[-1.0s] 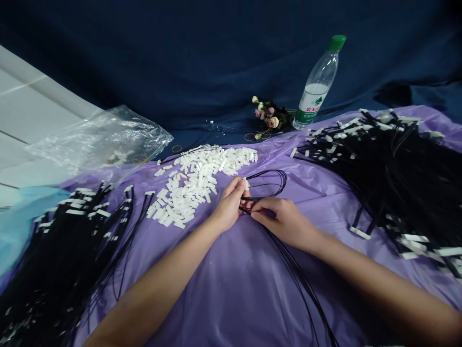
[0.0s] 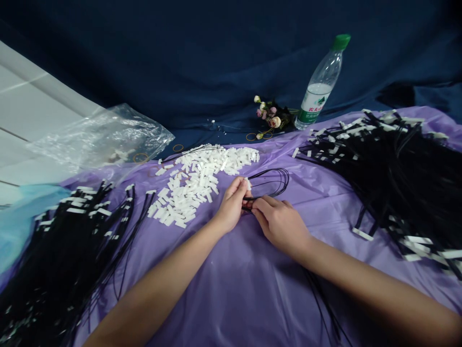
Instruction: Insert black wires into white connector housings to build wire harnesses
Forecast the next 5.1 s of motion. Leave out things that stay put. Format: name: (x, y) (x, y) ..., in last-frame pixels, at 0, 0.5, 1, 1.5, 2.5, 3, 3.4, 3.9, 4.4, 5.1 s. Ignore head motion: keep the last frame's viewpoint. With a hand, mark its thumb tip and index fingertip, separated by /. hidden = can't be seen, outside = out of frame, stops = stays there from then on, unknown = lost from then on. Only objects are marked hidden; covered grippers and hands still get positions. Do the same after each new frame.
looped black wire harness with white connectors: (261, 195) (261, 195) (265, 200) (261, 202) (261, 205) (259, 205) (258, 204) (262, 198) stops
right hand: (256, 209)/(253, 210) (259, 201)/(254, 205) (333, 145)/(320, 152) (270, 197)/(268, 202) (269, 195)/(268, 200) (264, 197)/(262, 200) (261, 198)/(258, 201) (281, 191)/(278, 185) (257, 210)/(251, 213) (265, 196)/(261, 198)

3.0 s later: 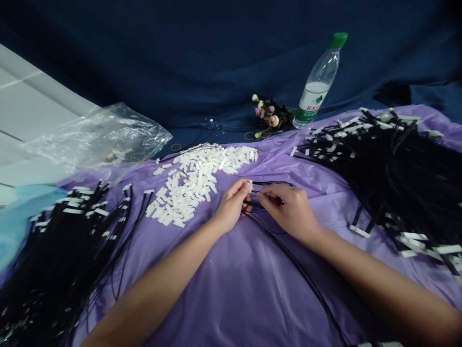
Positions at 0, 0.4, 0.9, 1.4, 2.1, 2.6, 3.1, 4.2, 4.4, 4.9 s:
looped black wire harness with white connectors: (257, 203) (256, 203) (260, 196) (260, 193) (259, 195) (265, 197) (259, 200) stops
left hand: (252, 183)/(251, 189) (252, 182)/(252, 188) (244, 176)/(243, 183) (243, 175)/(242, 183) (244, 175)/(243, 184) (244, 176)/(243, 184) (249, 179)/(247, 186) (252, 182)/(250, 189) stops
right hand: (262, 195)/(260, 199) (259, 196)/(256, 200) (279, 189)/(276, 183) (255, 209)/(249, 211) (263, 194)/(259, 197) (347, 137)/(333, 142) (269, 195)/(265, 197) (267, 193)/(262, 196) stops

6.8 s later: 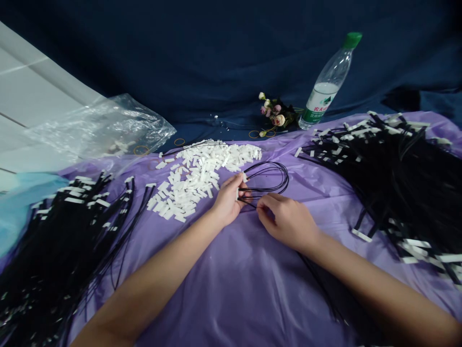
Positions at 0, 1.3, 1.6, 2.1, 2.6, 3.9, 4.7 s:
left hand: (246, 172)/(246, 178) (248, 173)/(247, 179) (250, 174)/(249, 181) (254, 178)/(253, 185) (256, 180)/(256, 186) (254, 179)/(255, 186) (239, 171)/(242, 177)
right hand: (262, 209)/(262, 212) (330, 148)/(319, 153) (318, 158)/(313, 157) (271, 190)/(268, 193) (270, 187)/(268, 195) (264, 191)/(263, 196) (289, 192)/(288, 189)

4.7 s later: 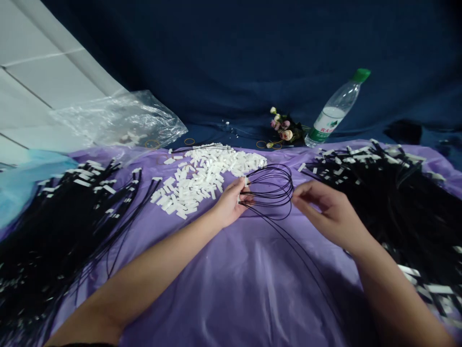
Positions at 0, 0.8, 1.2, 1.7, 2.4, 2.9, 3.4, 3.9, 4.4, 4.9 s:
looped black wire harness with white connectors: (269, 195) (263, 192) (263, 193) (266, 202) (267, 204) (270, 206) (269, 205) (270, 206) (268, 206) (271, 203)
left hand: (246, 177)/(248, 183) (242, 176)/(246, 184) (243, 176)/(245, 183) (256, 182)/(254, 190) (256, 184)/(257, 192) (260, 187)/(259, 193) (258, 187)/(261, 194) (259, 187)/(261, 194) (261, 189)/(263, 194) (257, 183)/(256, 190)
right hand: (292, 203)/(291, 200) (271, 235)/(260, 238) (374, 227)/(365, 221) (272, 207)/(267, 204) (277, 205)/(271, 207) (278, 205)/(273, 210) (275, 206)/(274, 217) (276, 204)/(274, 213) (273, 203)/(267, 206) (286, 201)/(279, 196)

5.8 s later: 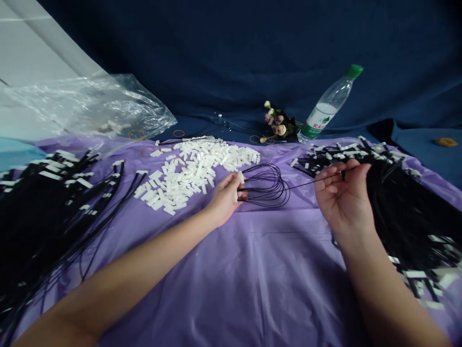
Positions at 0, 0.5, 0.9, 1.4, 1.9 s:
looped black wire harness with white connectors: (263, 189) (263, 198) stops
left hand: (243, 172)/(243, 181) (252, 181)/(252, 188) stops
right hand: (358, 164)/(344, 167) (268, 197)/(269, 202) stops

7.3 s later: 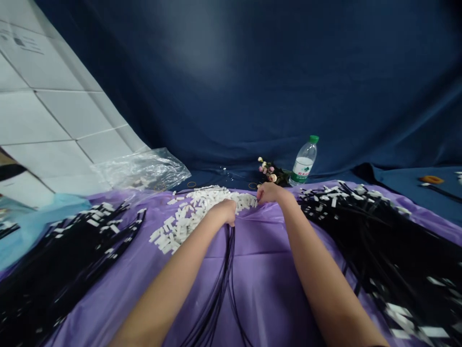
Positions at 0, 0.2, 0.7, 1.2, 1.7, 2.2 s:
straight black wire bundle with white end: (228, 265) (231, 258) (235, 221) (235, 216) (241, 210) (244, 206)
white connector housing: hidden hidden hidden (254, 161) (233, 155) (231, 152)
left hand: (233, 228)/(234, 221) (238, 220)/(237, 215) (232, 174)/(236, 177) (234, 162)/(236, 172) (240, 147)/(238, 163) (236, 144)/(235, 160)
right hand: (254, 201)/(259, 201) (254, 203)/(258, 202) (250, 200)/(253, 200) (255, 164)/(256, 159) (243, 171)/(246, 166) (239, 172)/(237, 179)

